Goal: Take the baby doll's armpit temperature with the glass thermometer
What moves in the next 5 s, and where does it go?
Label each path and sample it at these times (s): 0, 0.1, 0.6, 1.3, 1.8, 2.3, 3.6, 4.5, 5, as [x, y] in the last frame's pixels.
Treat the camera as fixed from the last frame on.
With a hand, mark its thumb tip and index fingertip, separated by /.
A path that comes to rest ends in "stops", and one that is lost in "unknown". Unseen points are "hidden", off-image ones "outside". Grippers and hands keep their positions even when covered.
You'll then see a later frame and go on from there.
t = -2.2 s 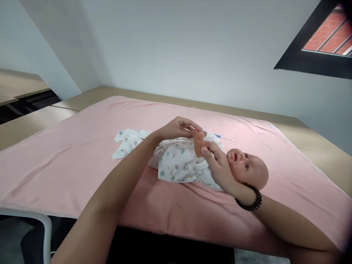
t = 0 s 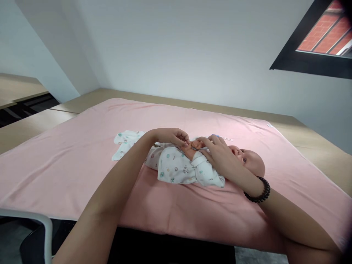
left hand: [188, 147]/[188, 147] [188, 147]/[189, 147] [189, 145]/[190, 146] [193, 141]/[188, 143] [198, 138]/[196, 136] [211, 143]/[216, 140] [189, 162]/[205, 146] [177, 163]/[188, 151] [183, 156]/[193, 138]
right hand: [202, 149]/[198, 143] [201, 148]/[198, 143] [207, 143]/[201, 136] [203, 157]/[193, 143] [184, 173]/[190, 151] [183, 192]/[175, 174] [175, 199]/[181, 200] [178, 214]/[171, 210] [176, 217]/[173, 214]

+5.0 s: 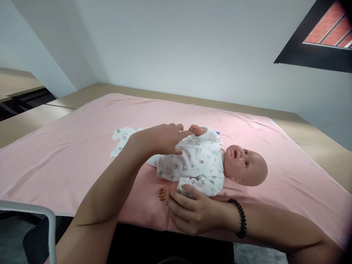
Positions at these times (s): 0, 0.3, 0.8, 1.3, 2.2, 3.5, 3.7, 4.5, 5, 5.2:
left hand: [183, 152]/[193, 134] [179, 148]/[181, 133] [180, 153]/[178, 143] [191, 125]/[198, 119] [194, 136]/[189, 120] [190, 130]/[189, 129] [186, 133]/[189, 132] [186, 128]/[188, 133] [188, 129]/[188, 134] [189, 130]/[187, 135]
right hand: [176, 214]/[172, 211] [174, 212]/[174, 210] [175, 204]/[166, 194] [176, 194]/[171, 185] [173, 197]/[169, 183] [174, 197]/[169, 185] [174, 196]/[168, 184] [172, 195]/[170, 184] [176, 186]/[174, 180] [173, 187]/[175, 181]

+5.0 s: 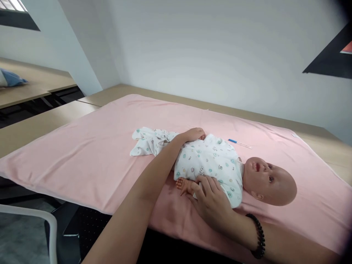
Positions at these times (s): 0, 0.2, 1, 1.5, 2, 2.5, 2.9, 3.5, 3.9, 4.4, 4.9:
right hand: [191, 193]/[190, 186] [189, 193]/[191, 187] [189, 196]/[189, 186] [189, 194]/[190, 185] [192, 204]/[188, 191] [189, 238]/[186, 231] [189, 215]/[187, 210] [192, 195]/[196, 179] [192, 196]/[195, 183] [192, 196]/[199, 187] [191, 197]/[200, 198]

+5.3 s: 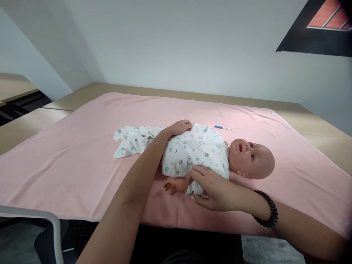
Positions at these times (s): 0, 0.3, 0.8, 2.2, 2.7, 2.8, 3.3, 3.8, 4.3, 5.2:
right hand: [198, 192]/[192, 188] [196, 190]/[195, 187] [195, 195]/[194, 185] [187, 183]/[188, 180] [187, 183]/[185, 177] [187, 183]/[181, 175] [187, 184]/[187, 181] [186, 182]/[182, 176] [187, 183]/[183, 177] [186, 183]/[185, 180]

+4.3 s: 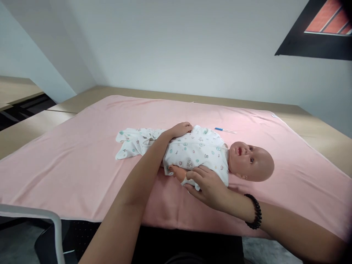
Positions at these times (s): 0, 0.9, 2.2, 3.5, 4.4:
right hand: [188, 184]/[185, 178] [187, 184]/[187, 181] [193, 194]/[182, 178] [185, 198]/[178, 176] [191, 190]/[185, 180]

